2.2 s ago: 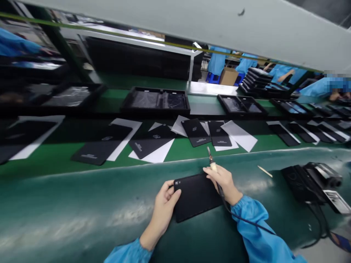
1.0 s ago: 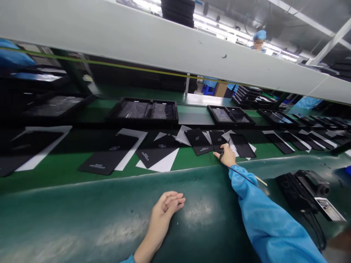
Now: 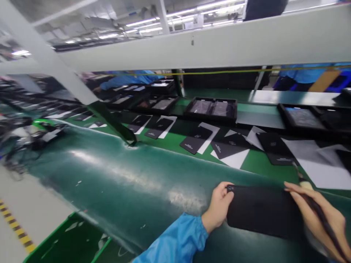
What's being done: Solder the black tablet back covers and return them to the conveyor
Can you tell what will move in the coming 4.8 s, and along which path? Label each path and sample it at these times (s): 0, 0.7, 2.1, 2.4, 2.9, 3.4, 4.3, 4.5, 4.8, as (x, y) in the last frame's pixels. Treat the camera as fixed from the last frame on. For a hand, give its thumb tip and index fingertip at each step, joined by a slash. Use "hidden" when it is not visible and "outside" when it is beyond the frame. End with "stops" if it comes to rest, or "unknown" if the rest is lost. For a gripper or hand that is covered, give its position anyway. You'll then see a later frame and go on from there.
soldering iron: (313, 202) (283, 222) (285, 214) (284, 216) (279, 215) (282, 227) (309, 217) (284, 196) outside
black tablet back cover: (263, 210) (266, 204) (266, 205) (267, 205) (268, 205) (268, 205) (273, 204) (274, 207) outside
left hand: (238, 195)/(235, 189) (242, 196)/(237, 190) (244, 196)/(237, 191) (244, 196)/(237, 191) (243, 196)/(237, 191) (243, 196)/(237, 191) (244, 195)/(238, 190) (246, 194)/(241, 187) (247, 191)/(243, 187)
right hand: (292, 194)/(290, 187) (267, 214)/(263, 210) (267, 206)/(260, 202) (265, 208)/(260, 203) (263, 208)/(258, 205) (268, 216)/(264, 209) (288, 209)/(284, 195) (277, 193)/(269, 190) outside

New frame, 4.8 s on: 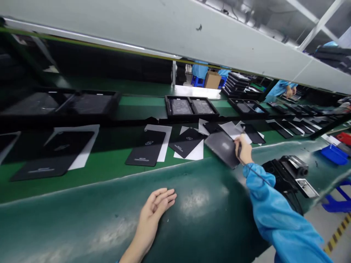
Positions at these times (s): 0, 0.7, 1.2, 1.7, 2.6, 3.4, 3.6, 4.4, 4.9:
soldering iron: (240, 145) (224, 139) (239, 128) (206, 178) (201, 194) (193, 209) (193, 209) (193, 204) (190, 206)
black tablet back cover: (224, 148) (242, 140) stops
black tablet back cover: (213, 128) (218, 130) (227, 126) (176, 203) (176, 214) (178, 211) (178, 211) stops
left hand: (168, 196)/(167, 191) (167, 198)/(167, 195) (164, 199)/(165, 196) (154, 200)/(159, 192) (165, 205)/(159, 202) stops
right hand: (237, 141)/(234, 141) (219, 138)/(220, 133) (235, 128)/(236, 127) (201, 176)/(198, 181) (196, 194)/(192, 189) (185, 210)/(178, 212) (185, 210)/(178, 211) (184, 206)/(177, 206) (182, 208)/(176, 209)

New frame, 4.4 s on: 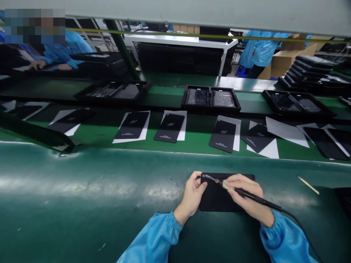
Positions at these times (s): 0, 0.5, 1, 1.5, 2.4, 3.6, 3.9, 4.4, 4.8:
soldering iron: (240, 191) (236, 192) (241, 198) (236, 202) (306, 154) (283, 143) (295, 142) (289, 140) (293, 142)
black tablet back cover: (227, 192) (227, 192) (227, 190) (229, 190) (284, 148) (329, 139) stops
black tablet back cover: (258, 137) (258, 137) (258, 137) (258, 137) (258, 137) (301, 132) (313, 121) (291, 134) (286, 143)
left hand: (210, 183)/(205, 178) (210, 183)/(205, 178) (211, 181)/(205, 178) (211, 182)/(205, 178) (217, 177)/(214, 173) (212, 180)/(210, 177) (211, 179)/(209, 177) (213, 181)/(210, 178) (208, 178)/(204, 171)
right hand: (230, 190)/(225, 187) (228, 191)/(223, 189) (230, 193)/(227, 191) (227, 196)/(224, 194) (302, 146)/(295, 148) (268, 144)/(277, 142) (291, 141)/(294, 139) (281, 141)/(280, 140) (282, 141)/(278, 142)

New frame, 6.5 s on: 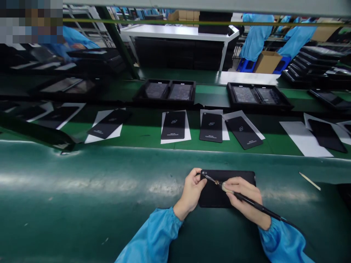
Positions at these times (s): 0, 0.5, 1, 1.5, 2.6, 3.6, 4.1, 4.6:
soldering iron: (238, 195) (241, 191) (240, 186) (236, 187) (235, 197) (321, 132) (274, 140) (310, 129)
black tablet back cover: (227, 188) (227, 188) (226, 189) (225, 189) (226, 187) (324, 131) (328, 139) (328, 139)
black tablet back cover: (243, 132) (243, 132) (243, 132) (243, 132) (243, 132) (243, 132) (285, 125) outside
right hand: (229, 193)/(224, 190) (230, 188)/(224, 186) (229, 185)/(224, 183) (226, 185)/(221, 183) (228, 193)/(225, 191) (304, 128)/(305, 126) (267, 139)/(273, 137) (299, 127)/(298, 125)

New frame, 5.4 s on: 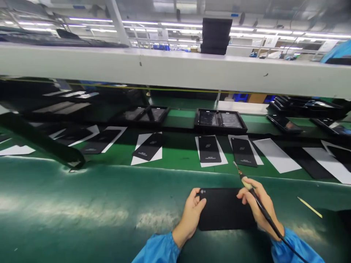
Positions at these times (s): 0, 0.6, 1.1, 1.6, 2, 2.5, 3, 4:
soldering iron: (253, 193) (240, 214) (237, 213) (241, 208) (241, 206) (240, 203) (237, 206) (238, 216)
right hand: (246, 192)/(243, 180) (231, 211)/(227, 208) (229, 210)/(224, 208) (231, 206)/(227, 204) (230, 203)/(226, 203) (227, 200)/(225, 200) (227, 204)/(223, 204) (230, 208)/(226, 209)

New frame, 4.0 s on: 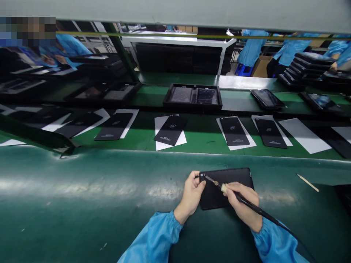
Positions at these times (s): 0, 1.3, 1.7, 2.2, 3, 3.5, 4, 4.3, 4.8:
soldering iron: (237, 197) (340, 133) (281, 140) (250, 137) (266, 168) (259, 173) (250, 187) (238, 194) (237, 193)
black tablet back cover: (226, 188) (335, 130) (333, 140) stops
black tablet back cover: (270, 133) (270, 133) (278, 129) (241, 125) (232, 175) (223, 190) stops
left hand: (210, 181)/(204, 178) (212, 176)/(209, 172) (212, 176)/(210, 174) (211, 178)/(209, 176) (198, 173)/(196, 166) (206, 178)/(203, 174) (210, 182)/(204, 177) stops
right hand: (229, 189)/(225, 191) (325, 125)/(328, 127) (271, 138)/(279, 137) (244, 136)/(248, 134) (254, 168)/(255, 172) (247, 170)/(243, 162) (240, 183)/(234, 180) (229, 192)/(224, 190) (227, 190)/(222, 189)

